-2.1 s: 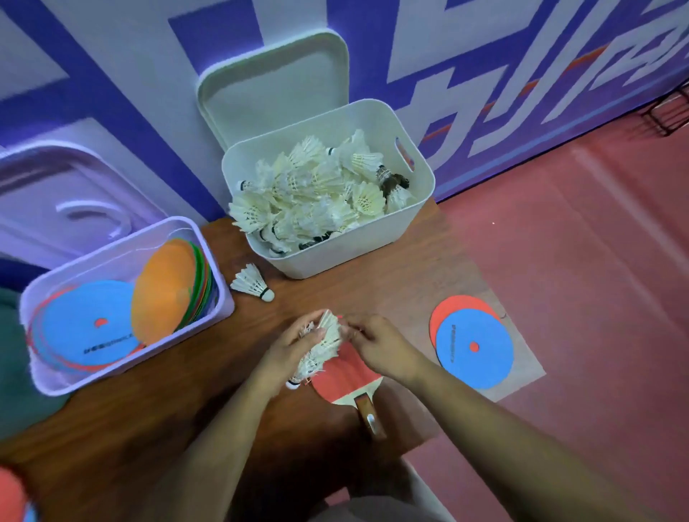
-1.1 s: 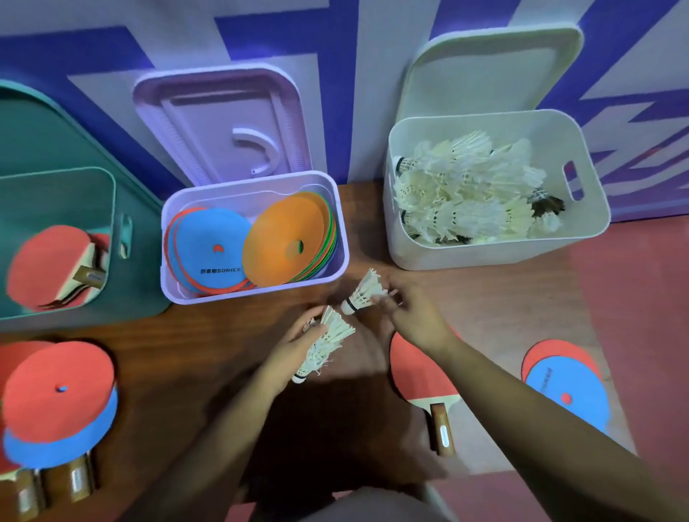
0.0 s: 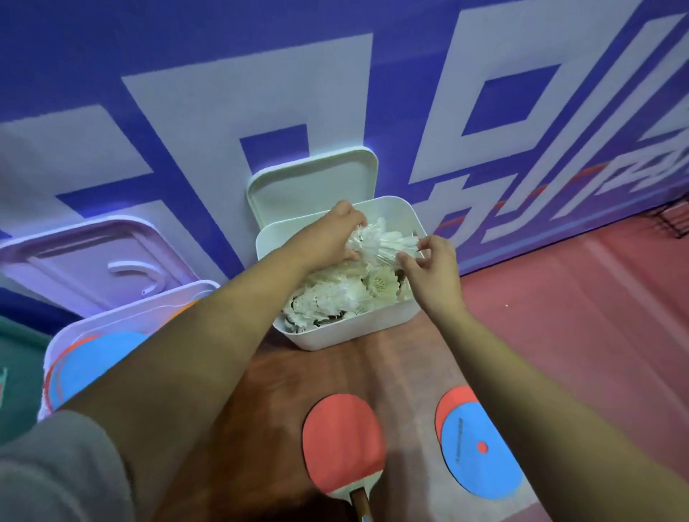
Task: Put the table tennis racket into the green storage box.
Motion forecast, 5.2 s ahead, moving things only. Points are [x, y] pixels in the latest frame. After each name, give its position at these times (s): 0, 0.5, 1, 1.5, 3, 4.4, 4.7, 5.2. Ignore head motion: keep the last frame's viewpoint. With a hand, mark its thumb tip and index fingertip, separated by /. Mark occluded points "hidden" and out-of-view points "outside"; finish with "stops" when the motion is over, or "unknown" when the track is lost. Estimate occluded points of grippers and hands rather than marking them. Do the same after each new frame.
stack of white shuttlecocks: [368, 242] [384, 249] [372, 252] hidden hidden hidden hidden hidden
single white shuttlecock: [403, 248] [392, 265] hidden hidden hidden hidden hidden hidden
blue flat marker disc: outside outside outside outside outside [219, 479] [224, 486] [224, 486]
left hand: [358, 258]/[363, 226] [363, 248]/[392, 227] [221, 277]/[228, 258] outside outside outside outside/[37, 511] outside
right hand: [401, 252]/[413, 251] [391, 276]/[405, 277] [315, 281]/[332, 265] outside/[22, 461] outside [164, 478]/[194, 456] [85, 502]/[106, 470] [113, 398]/[128, 382]

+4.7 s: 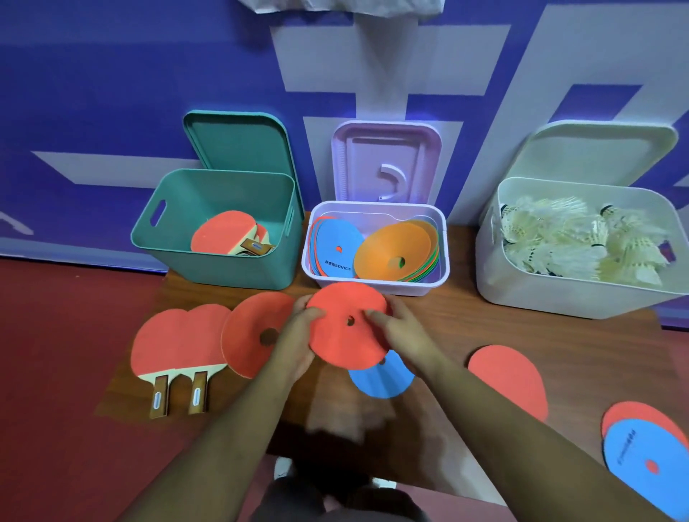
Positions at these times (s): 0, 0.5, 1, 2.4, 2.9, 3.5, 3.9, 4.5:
red flat marker disc: [348, 324] [326, 241] [336, 226] [333, 250] stops
blue flat marker disc: [382, 376] [382, 376] [382, 376] [383, 376] [336, 325] [341, 246] [337, 253] [337, 253]
red saucer cone: [262, 334] [262, 334] [262, 334] [262, 334] [262, 334] [262, 334] [265, 328] [284, 317]
stack of orange and green saucer cones: [397, 253] [397, 253] [406, 252] stops
left hand: [325, 316]/[327, 301] [311, 253]/[306, 219] [324, 236]/[326, 210] [361, 363]/[358, 356] [306, 334]/[302, 322] [318, 241]/[312, 216] [269, 307]/[278, 299] [247, 318]/[246, 312]
right hand: [366, 309]/[367, 300] [378, 256]/[381, 252] [373, 275]/[385, 264] [399, 376]/[399, 374] [360, 324]/[367, 336] [358, 263]/[360, 264] [319, 307]/[324, 304] [314, 303]/[308, 305]

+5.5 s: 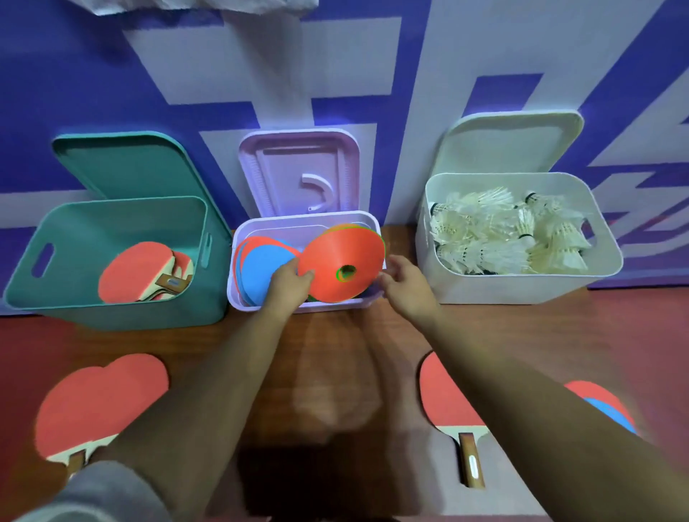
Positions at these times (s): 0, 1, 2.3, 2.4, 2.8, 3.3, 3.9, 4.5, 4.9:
red table tennis racket: [448, 396] [414, 392] [136, 396] [133, 398] [102, 403] [71, 415] outside [62, 228] [127, 248]
red table tennis racket: [73, 415] [73, 415] [79, 413] [81, 411] [62, 423] [42, 437] outside [74, 280] [131, 288]
red table tennis racket: [135, 390] [135, 390] [112, 402] [112, 403] [78, 415] [41, 403] outside [81, 289] [129, 296]
left hand: [311, 275]/[302, 266] [383, 378]/[387, 378] [42, 436]/[39, 440] [45, 433]/[42, 435] [26, 428]/[36, 433] [40, 439]/[45, 435] outside [18, 240]/[25, 242] [98, 256]/[96, 258]
right hand: [380, 276]/[382, 262] [442, 395]/[445, 403] [145, 394]/[171, 387] [134, 401]/[161, 396] [95, 399]/[137, 391] [64, 409]/[98, 385] outside [92, 269]/[102, 251] [138, 272]/[153, 252]

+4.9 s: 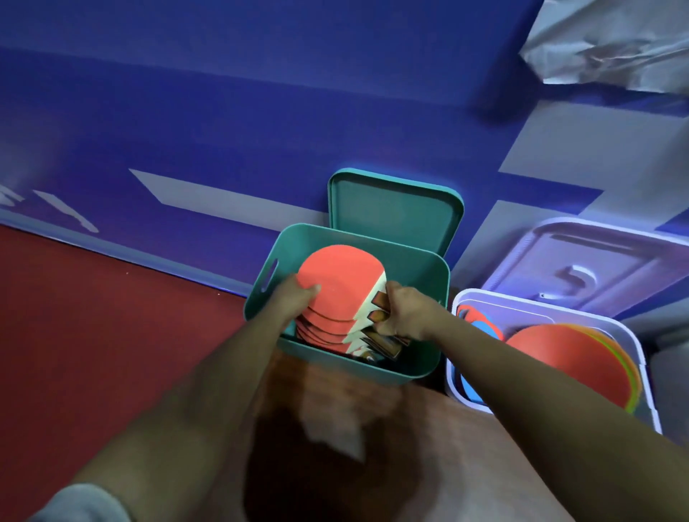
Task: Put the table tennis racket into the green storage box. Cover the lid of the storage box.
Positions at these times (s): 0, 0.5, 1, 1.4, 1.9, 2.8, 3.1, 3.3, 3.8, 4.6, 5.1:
red saucer cone: [571, 362] [571, 362] [571, 362] [571, 362] [571, 362] [571, 362] [571, 362] [571, 362] [571, 362] [576, 376] [616, 388]
stack of orange and green saucer cones: [630, 371] [630, 371] [630, 371] [630, 371] [630, 371] [630, 371] [630, 371] [630, 371] [630, 371] [642, 395] [675, 420]
pair of blue and red flat discs: outside outside outside outside outside outside outside outside [520, 380] [506, 364] [534, 372]
purple box lid with handle: [587, 269] [587, 269] [587, 269] [587, 269] [587, 269] [587, 269] [587, 269] [587, 269] [587, 269] [587, 269] [568, 264]
left hand: [321, 286]/[311, 284] [315, 294]/[306, 286] [456, 422]/[457, 413] outside outside outside outside outside [485, 367]/[475, 335] [462, 350]/[458, 321] [546, 262]/[514, 231]
right hand: [374, 327]/[385, 304] [384, 316]/[400, 296] [641, 520]/[658, 489] outside outside outside outside outside [577, 410]/[567, 391] [558, 405]/[565, 419] [677, 282]/outside

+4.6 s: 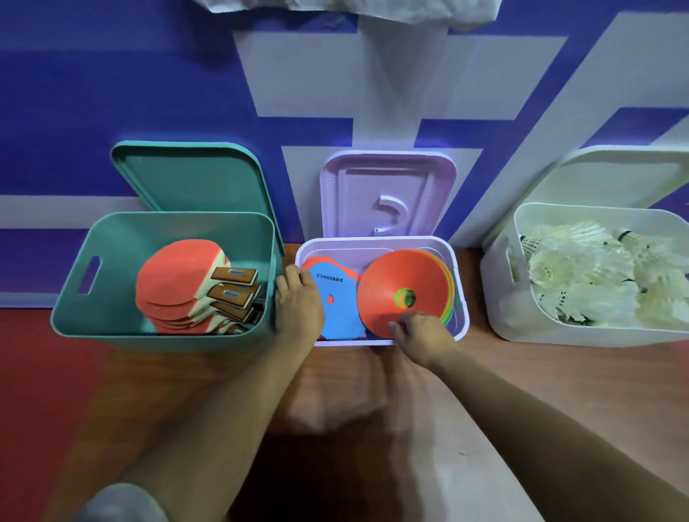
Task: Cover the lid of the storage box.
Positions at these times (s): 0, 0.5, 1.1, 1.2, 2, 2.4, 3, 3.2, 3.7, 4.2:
stack of orange and green saucer cones: [448, 293] [457, 305] [457, 305] [457, 305] hidden hidden hidden hidden hidden hidden
purple box lid with handle: [388, 195] [388, 195] [390, 202] [390, 210] [394, 299] [389, 291] [379, 283] [373, 291] [376, 291] [379, 290]
left hand: [305, 298]/[300, 273] [339, 198]/[314, 175] [318, 178]/[322, 205] [331, 194]/[331, 218] [336, 279]/[307, 278] [329, 289]/[290, 273] [321, 284]/[294, 266] [316, 290]/[292, 275] [328, 288]/[299, 272] [328, 284]/[298, 272]
right hand: [391, 322]/[402, 331] [437, 190]/[461, 185] [469, 155]/[452, 172] [461, 161]/[452, 187] [489, 262]/[478, 259] [467, 252]/[466, 260] [450, 252]/[451, 257] [438, 265]/[448, 265] [444, 261]/[449, 262] [448, 263]/[463, 253]

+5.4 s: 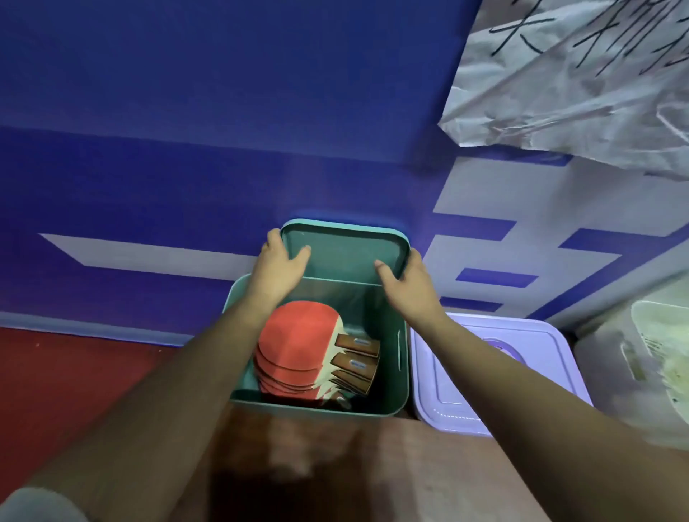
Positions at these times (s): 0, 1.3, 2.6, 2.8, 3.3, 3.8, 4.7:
green box lid: [344, 252] [331, 370] [310, 343] [311, 343] [309, 344] [311, 348] [317, 359]
left hand: [306, 246]/[282, 236] [233, 368]/[188, 366] [208, 346]/[205, 352] [211, 338]/[213, 337] [218, 321]/[215, 331] [222, 322]/[217, 331] [412, 296]/[402, 289]
right hand: [377, 260]/[395, 256] [418, 357]/[427, 338] [401, 331]/[400, 327] [399, 329]/[400, 324] [399, 341]/[401, 336] [405, 359]/[405, 351] [562, 326]/[579, 311]

